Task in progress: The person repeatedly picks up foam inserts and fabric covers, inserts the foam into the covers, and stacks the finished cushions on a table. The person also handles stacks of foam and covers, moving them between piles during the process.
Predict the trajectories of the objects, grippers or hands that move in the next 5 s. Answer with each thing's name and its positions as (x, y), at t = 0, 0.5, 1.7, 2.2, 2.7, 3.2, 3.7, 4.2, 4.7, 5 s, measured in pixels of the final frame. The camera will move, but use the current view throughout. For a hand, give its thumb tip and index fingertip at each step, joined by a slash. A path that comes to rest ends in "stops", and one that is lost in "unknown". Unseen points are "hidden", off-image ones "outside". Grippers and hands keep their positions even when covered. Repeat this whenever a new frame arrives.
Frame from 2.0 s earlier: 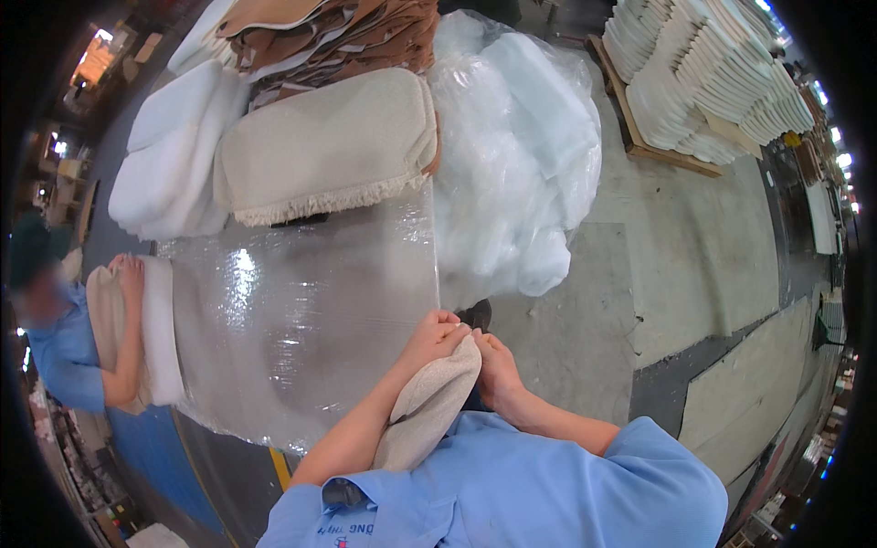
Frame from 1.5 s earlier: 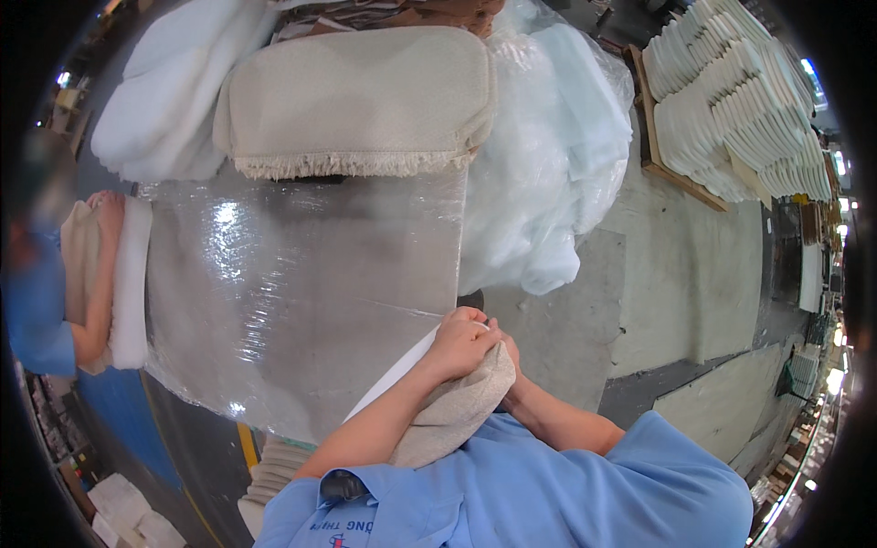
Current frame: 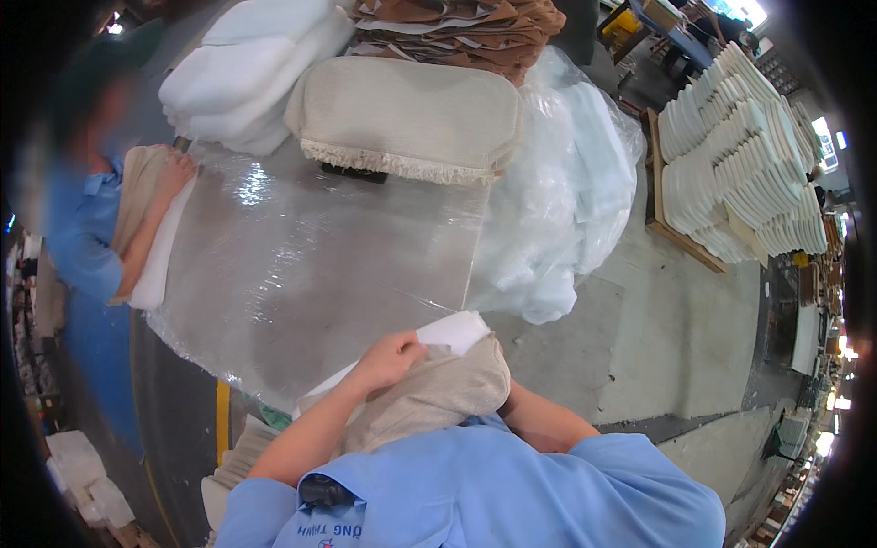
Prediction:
beige cushion cover with foam insert: (418, 397) (417, 395) (409, 379) (428, 376) (412, 367) (418, 362) (406, 367) (388, 381) (365, 372) (349, 269)
left hand: (423, 349)/(413, 353) (450, 317)/(446, 312) (488, 327)/(481, 329) (483, 317)/(478, 321) (431, 329)/(415, 341) (409, 323)/(399, 327) (366, 347)/(361, 348) (292, 449)/(290, 451) (378, 361)/(375, 345) (357, 292)/(359, 265)
right hand: (485, 327)/(456, 325) (484, 325)/(458, 321) (477, 314)/(457, 311) (472, 312)/(451, 310) (469, 300)/(447, 301) (468, 297)/(446, 299) (468, 299)/(447, 305) (370, 350)/(371, 337) (360, 329)/(373, 327) (384, 236)/(367, 254)

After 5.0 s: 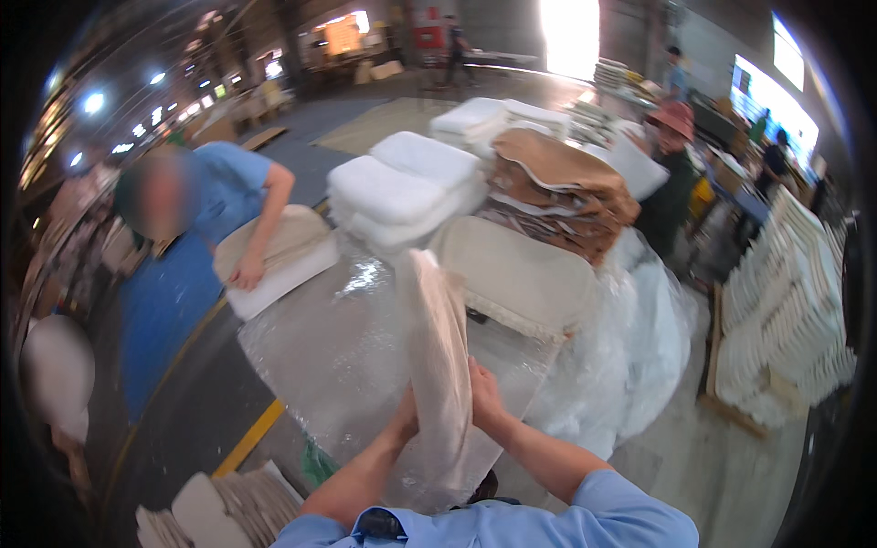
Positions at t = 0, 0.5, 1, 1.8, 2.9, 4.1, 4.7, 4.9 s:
beige cushion cover with foam insert: (438, 373) (431, 459) (438, 452) (459, 479) (470, 482) (451, 484) (458, 499) (464, 510)
left hand: (443, 385)/(447, 371) (417, 458)/(425, 453) (452, 411)/(456, 416) (488, 432)/(481, 439) (504, 440)/(491, 443) (483, 437)/(475, 438) (487, 458)/(487, 457) (501, 464)/(500, 463)
right hand: (469, 359)/(452, 370) (424, 468)/(415, 464) (504, 431)/(492, 426) (520, 460)/(501, 451) (534, 450)/(531, 448) (490, 432)/(494, 429) (501, 451)/(507, 451) (519, 459)/(524, 464)

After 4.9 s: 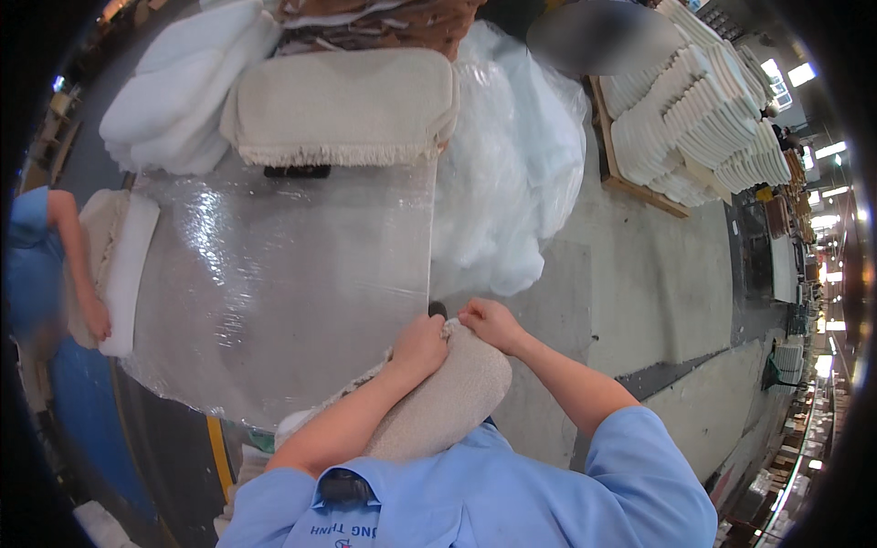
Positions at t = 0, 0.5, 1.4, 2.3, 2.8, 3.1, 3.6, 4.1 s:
beige cushion cover with foam insert: (432, 404) (442, 411) (451, 404) (441, 392) (422, 380) (431, 390) (412, 378) (388, 387)
left hand: (441, 333)/(438, 330) (440, 338)/(434, 342) (461, 329)/(458, 325) (493, 295)/(490, 284) (452, 324)/(443, 325) (458, 325)/(447, 326) (358, 380)/(371, 366) (325, 413)/(335, 403)
right hand: (459, 317)/(466, 319) (445, 337)/(449, 344) (462, 343)/(454, 348) (498, 313)/(470, 310) (471, 328)/(451, 333) (487, 327)/(468, 332) (497, 312)/(471, 319) (448, 337)/(452, 321)

